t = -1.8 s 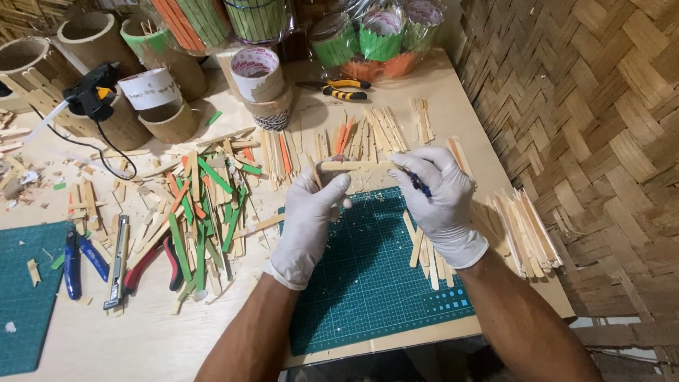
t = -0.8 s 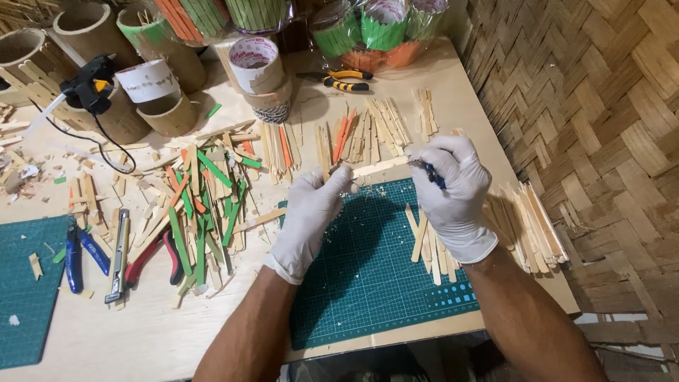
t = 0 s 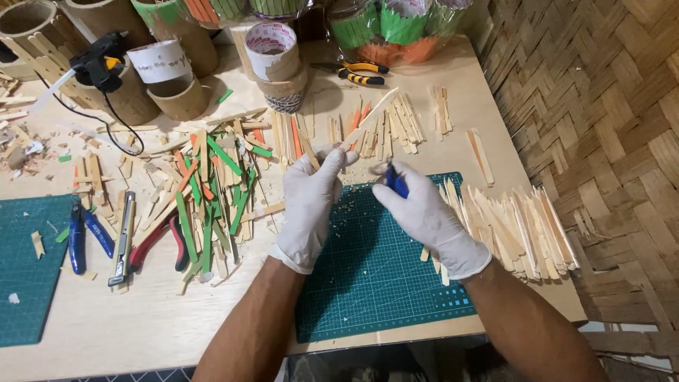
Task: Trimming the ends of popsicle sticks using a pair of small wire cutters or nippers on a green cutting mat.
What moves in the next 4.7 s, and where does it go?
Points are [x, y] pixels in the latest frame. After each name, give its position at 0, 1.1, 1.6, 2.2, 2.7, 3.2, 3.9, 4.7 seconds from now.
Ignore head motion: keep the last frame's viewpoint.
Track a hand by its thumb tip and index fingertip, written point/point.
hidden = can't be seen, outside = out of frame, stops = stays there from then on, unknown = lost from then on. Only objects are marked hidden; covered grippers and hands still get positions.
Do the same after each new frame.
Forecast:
blue-handled nippers: [395, 180] [396, 193] [400, 191] [399, 196] [400, 198] [400, 198] [396, 192] [395, 188]
pale notched popsicle stick: [368, 118] [396, 159] [405, 147] [402, 170] [404, 176] [401, 177] [396, 175] [398, 167]
tan pointed popsicle stick: [312, 158] [337, 169] [344, 176] [337, 171] [339, 172] [339, 172] [338, 170] [337, 165]
left hand: [349, 148]/[347, 152] [368, 171]/[366, 175] [378, 169]/[377, 173] [369, 181]/[366, 181] [368, 186]/[367, 185] [367, 187]/[369, 186] [363, 186]/[366, 184] [362, 180]/[364, 178]
right hand: [370, 185]/[371, 178] [378, 189]/[391, 210] [382, 180]/[399, 204] [377, 190]/[393, 201] [380, 196]/[394, 205] [380, 194]/[398, 209] [385, 190]/[404, 205] [383, 186]/[401, 199]

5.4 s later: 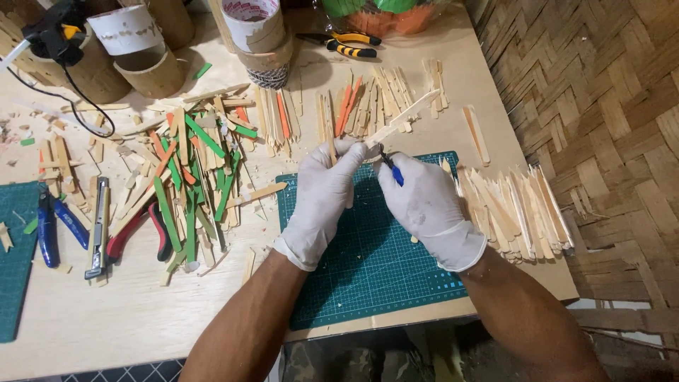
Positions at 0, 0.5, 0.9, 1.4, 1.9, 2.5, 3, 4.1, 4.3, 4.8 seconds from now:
blue-handled nippers: [392, 168] [389, 168] [387, 169] [385, 170] [384, 170] [384, 168] [433, 141] [426, 159] [419, 162] [422, 151]
pale notched popsicle stick: [401, 119] [402, 120] [398, 120] [396, 121] [397, 120] [395, 119] [390, 114] [356, 128] [350, 138] [355, 137]
tan pointed popsicle stick: [332, 151] [334, 149] [331, 151] [330, 152] [331, 154] [332, 150] [326, 144] [306, 135] [300, 132] [291, 125]
left hand: [366, 143]/[368, 147] [371, 146]/[370, 146] [370, 149]/[369, 148] [368, 151]/[367, 150] [369, 151]/[368, 151] [371, 149]/[372, 151] [363, 136]/[366, 138] [339, 120]/[340, 124] [337, 122]/[334, 129] [322, 114]/[323, 113]
right hand: [377, 162]/[388, 173] [380, 166]/[384, 176] [377, 163]/[389, 184] [376, 163]/[388, 187] [377, 167]/[388, 192] [379, 161]/[388, 187] [403, 125]/[408, 145] [372, 154]/[380, 143] [372, 158]/[379, 148] [381, 155]/[390, 142]

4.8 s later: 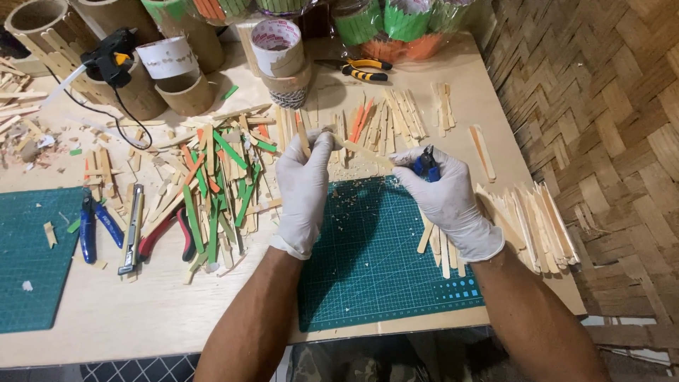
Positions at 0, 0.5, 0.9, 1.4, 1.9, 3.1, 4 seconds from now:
blue-handled nippers: [425, 166] [468, 142] [493, 134] [498, 135] [470, 142] [482, 198] [519, 241]
pale notched popsicle stick: [363, 152] [395, 147] [370, 133] [343, 130] [366, 131] hidden hidden
tan pointed popsicle stick: [304, 140] [337, 152] [331, 154] [327, 135] [343, 136] [353, 147] [374, 161]
left hand: [333, 131]/[334, 130] [367, 157]/[365, 155] [350, 164]/[352, 166] [349, 145]/[342, 151] [344, 138]/[364, 144] [355, 164]/[357, 161] [371, 167]/[384, 172]
right hand: [387, 168]/[395, 157] [422, 143]/[431, 132] [461, 124]/[464, 123] [470, 125]/[467, 119] [447, 134]/[442, 137] [445, 193]/[444, 199] [492, 249]/[515, 240]

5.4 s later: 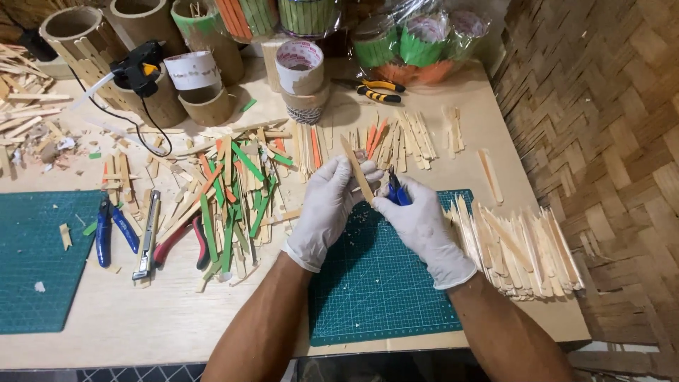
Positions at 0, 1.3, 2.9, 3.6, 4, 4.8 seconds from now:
blue-handled nippers: [397, 190] [387, 208] hidden [427, 181] [423, 183] [431, 178]
tan pointed popsicle stick: [358, 171] [354, 171] hidden [400, 179] [398, 185] [404, 185]
left hand: [346, 157]/[362, 153] [347, 160]/[360, 155] [388, 200]/[403, 197] [399, 196]/[406, 199] [404, 202]/[404, 195] [411, 201]/[409, 200]
right hand: [373, 200]/[381, 195] [363, 206]/[367, 195] unknown

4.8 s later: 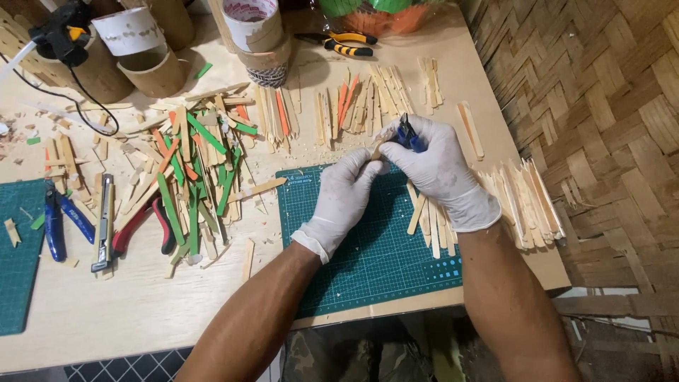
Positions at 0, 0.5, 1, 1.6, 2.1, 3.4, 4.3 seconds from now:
blue-handled nippers: [408, 136] [406, 139] [402, 139] [397, 139] [405, 134] [390, 148] [370, 150]
tan pointed popsicle stick: [380, 146] [374, 156] [371, 149] [369, 148] [374, 147] [338, 143] [314, 133]
left hand: [388, 163]/[386, 162] [384, 168]/[382, 155] [379, 169]/[374, 156] [379, 165]/[378, 154] [381, 163]/[386, 160] [343, 128]/[347, 132] [310, 119]/[319, 119]
right hand: [374, 146]/[377, 136] [377, 148]/[378, 137] [370, 154]/[377, 136] [367, 150]/[372, 141] [370, 146]/[377, 140] [360, 155]/[367, 137] [337, 161]/[347, 155]

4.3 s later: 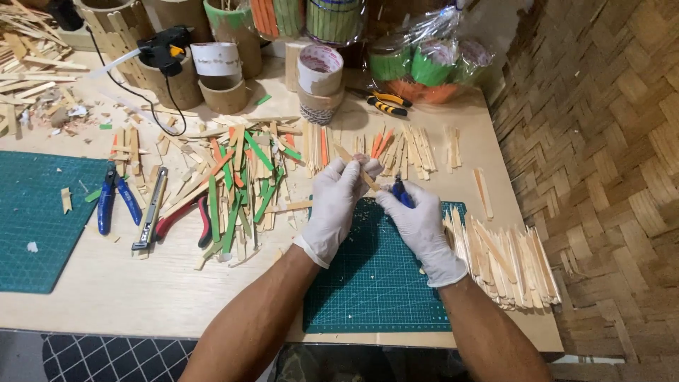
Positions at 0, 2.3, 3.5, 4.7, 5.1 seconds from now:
blue-handled nippers: [401, 192] hidden [441, 191] [415, 200] [411, 202]
tan pointed popsicle stick: [358, 169] [389, 165] [407, 190] [393, 183] [389, 181]
left hand: [359, 156]/[365, 158] [388, 176]/[396, 180] [405, 196]/[411, 204] [396, 186]/[401, 190] [392, 184]/[397, 170]
right hand: [371, 196]/[380, 192] outside [413, 187]/[416, 178] [402, 198]/[401, 197] [397, 201]/[399, 200]

